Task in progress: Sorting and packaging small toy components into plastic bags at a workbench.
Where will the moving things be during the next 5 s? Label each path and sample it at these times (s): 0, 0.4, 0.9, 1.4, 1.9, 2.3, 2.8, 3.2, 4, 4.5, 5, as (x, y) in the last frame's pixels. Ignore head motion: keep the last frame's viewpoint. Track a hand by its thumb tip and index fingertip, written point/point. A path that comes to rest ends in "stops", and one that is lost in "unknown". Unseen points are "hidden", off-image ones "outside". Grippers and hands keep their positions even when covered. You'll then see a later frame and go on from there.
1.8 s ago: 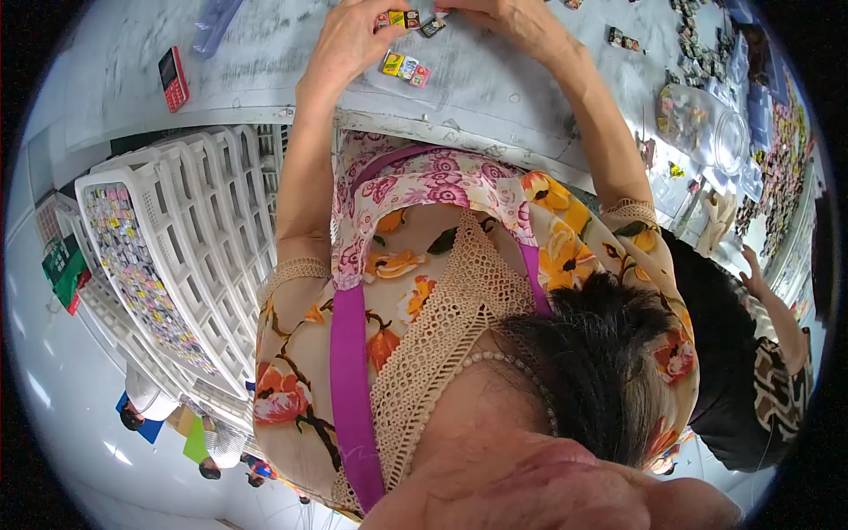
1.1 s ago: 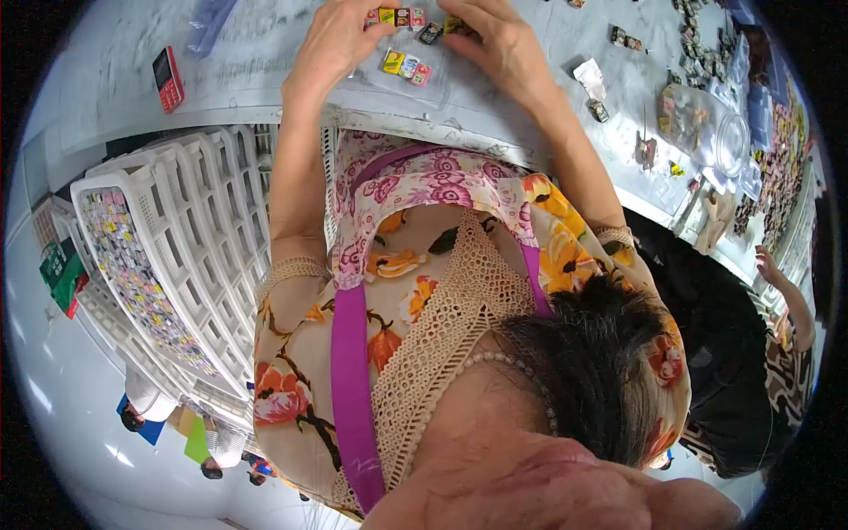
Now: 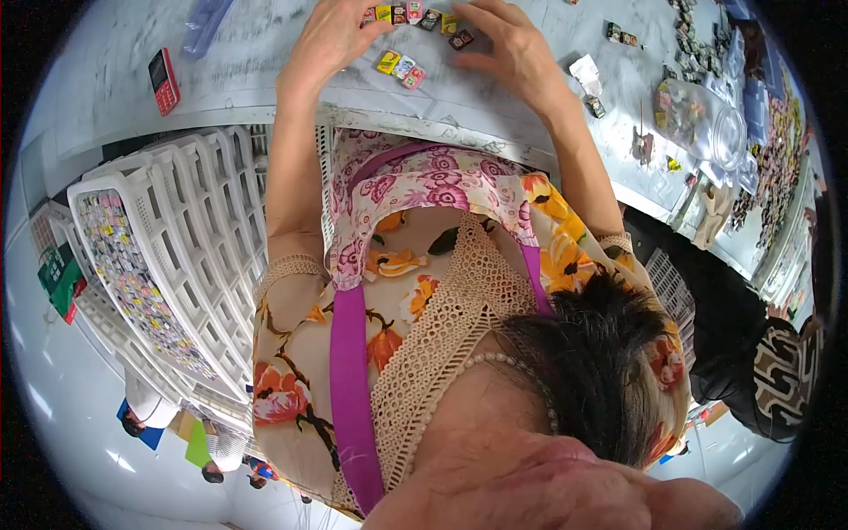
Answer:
clear plastic blister pack with mini cartons: (399, 70) (399, 70) (399, 70) (399, 70) (399, 70) (399, 70) (399, 70) (404, 63) (438, 46) (459, 31) (457, 28)
row of miniature toy cartons: (413, 15) (417, 17) (417, 17) (418, 18) (417, 17) (418, 19) (416, 29) (392, 80) (432, 63) (456, 47) (455, 48)
left hand: (391, 20)/outside (395, 25)/(408, 4) (390, 29)/(387, 2) (402, 29)/(404, 1) (400, 25)/(397, 0) (401, 26)/(401, 5) (401, 31)/(410, 7) (370, 81)/(390, 59) (403, 69)/(409, 46) (415, 52)/(420, 30) (437, 32)/(440, 26)
right hand: (464, 51)/(459, 6) (461, 37)/(458, 12) (471, 37)/(464, 14) (478, 35)/(466, 13) (470, 35)/(471, 6) (449, 36)/(450, 14) (445, 46)/(442, 22) (413, 102)/(414, 77) (462, 83)/(457, 58) (488, 69)/(493, 47) (470, 64)/(471, 35)

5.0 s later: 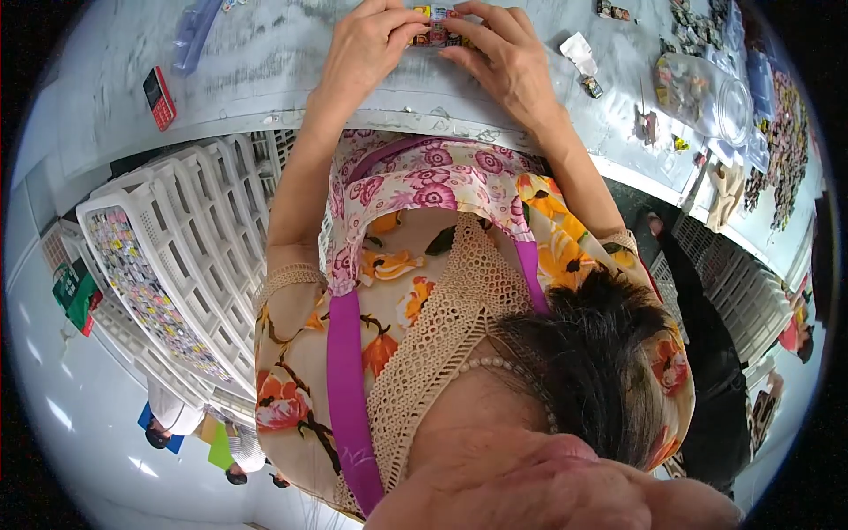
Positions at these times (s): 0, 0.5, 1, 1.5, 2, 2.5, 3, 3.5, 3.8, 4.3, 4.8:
left hand: (418, 23)/(421, 17) (416, 20)/(416, 19) (416, 21)/(416, 22) (422, 19)/(417, 20) (413, 26)/(419, 15) (399, 43)/(406, 27) (397, 42)/(407, 28) (398, 46)/(409, 36) (402, 43)/(411, 34) stops
right hand: (453, 52)/(451, 22) (448, 40)/(448, 23) (449, 30)/(447, 20) (443, 56)/(446, 21) (437, 52)/(445, 23) (440, 54)/(448, 23) (437, 48)/(440, 27) (443, 54)/(439, 34) (450, 44)/(447, 31) stops

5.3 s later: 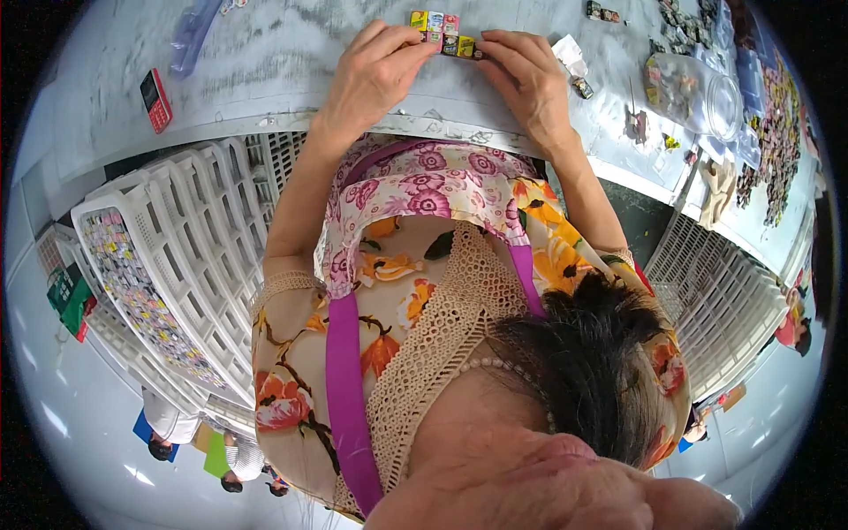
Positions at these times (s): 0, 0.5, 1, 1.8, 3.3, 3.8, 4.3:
left hand: (426, 57)/(432, 46) (417, 53)/(431, 42) (424, 64)/(438, 23) (410, 57)/(415, 16) (142, 349)/(139, 339) (152, 321)/(152, 329) (60, 168)/(55, 157)
right hand: (485, 61)/(483, 43) (478, 70)/(477, 50) (467, 80)/(474, 35) (474, 68)/(482, 23) (361, 70)/(333, 41) (367, 81)/(355, 57) (358, 90)/(347, 71)

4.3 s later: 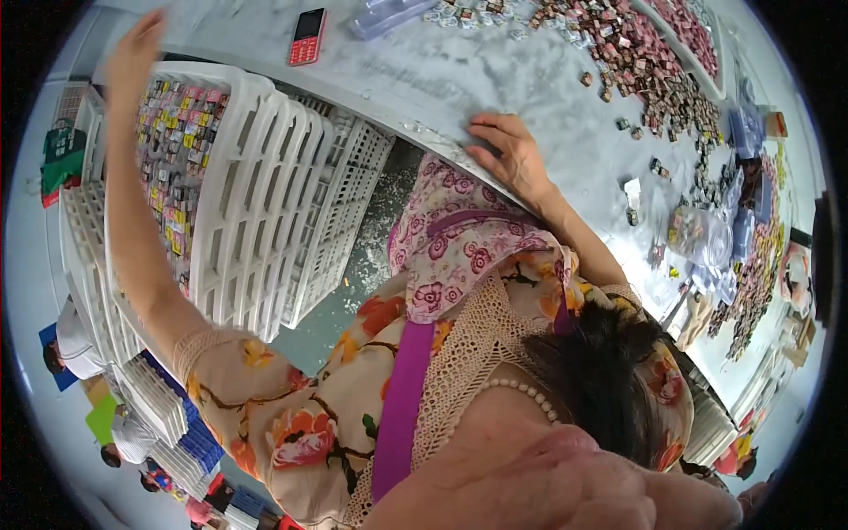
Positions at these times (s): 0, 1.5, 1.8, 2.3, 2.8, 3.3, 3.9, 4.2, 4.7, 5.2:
left hand: (161, 26)/(161, 14) (510, 145)/(520, 138) (528, 111)/(530, 98) outside outside outside outside outside outside outside
right hand: (473, 150)/(472, 130) (621, 133)/(625, 118) (613, 124)/(619, 108) (575, 98)/(576, 77) outside outside outside outside outside outside

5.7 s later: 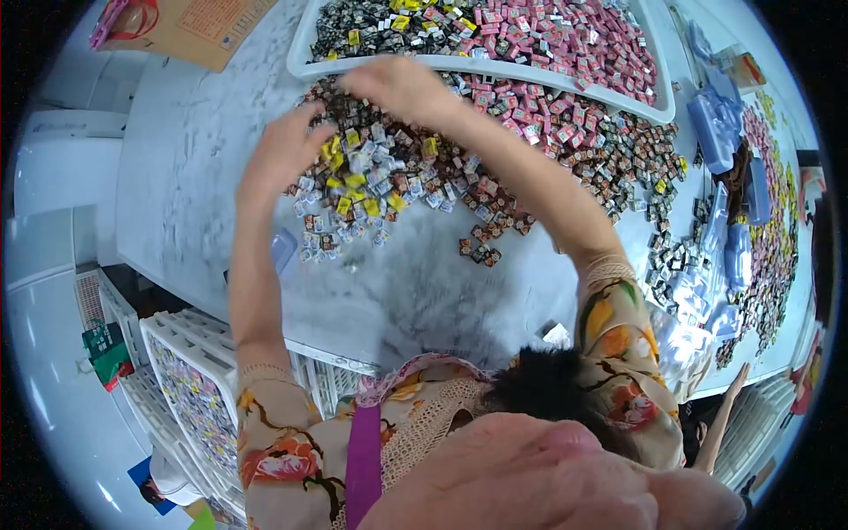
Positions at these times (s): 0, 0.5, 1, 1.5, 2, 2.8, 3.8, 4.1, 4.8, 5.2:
left hand: (336, 114)/(330, 100) outside outside outside outside (342, 90)/(337, 78) (342, 244)/(340, 228) (346, 273)/(344, 263) (348, 267)/(351, 257) (339, 265)/(342, 256)
right hand: (355, 84)/(357, 80) outside outside outside (394, 3)/(402, 3) (352, 185)/(350, 154) (376, 314)/(373, 306) (370, 364)/(365, 357) (656, 440)/(658, 434) (660, 435)/(663, 429)

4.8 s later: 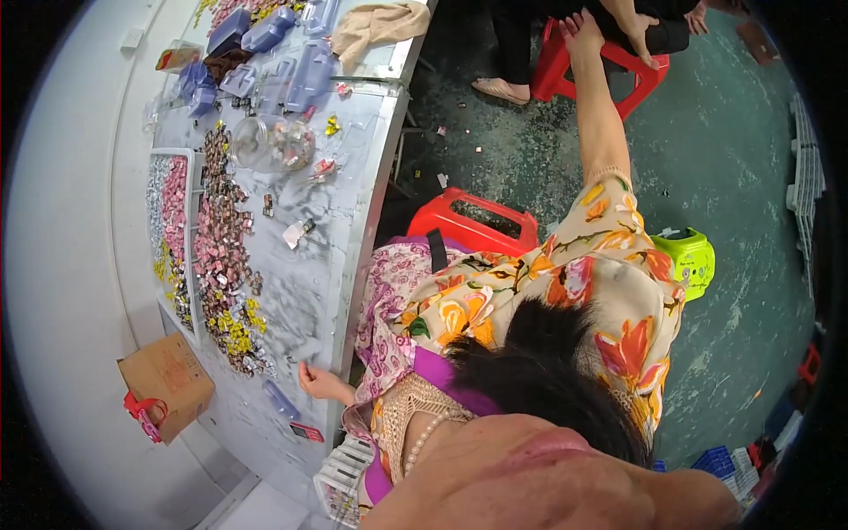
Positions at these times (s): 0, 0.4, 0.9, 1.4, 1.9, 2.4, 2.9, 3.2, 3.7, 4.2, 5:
black cord: hidden hidden hidden hidden (662, 42) (754, 50) outside (738, 28) (666, 94) stops
left hand: (306, 367)/(301, 362) (305, 372)/(302, 367) (306, 372)/(301, 367) (305, 369)/(302, 363) (308, 367)/(304, 362) (307, 366)/(304, 360) (313, 355)/(309, 349) (317, 355)/(313, 350) (311, 357)/(309, 350) (315, 360)/(311, 352) (326, 353)/(323, 346)
right hand: (586, 10)/(581, 9) (581, 6)/(573, 3) (581, 3)/outside outside/(609, 2) (652, 36)/(649, 39) (711, 42)/(708, 36) outside (700, 0)/outside (573, 108)/(571, 103) (369, 214)/(357, 208) (346, 256)/(335, 254)

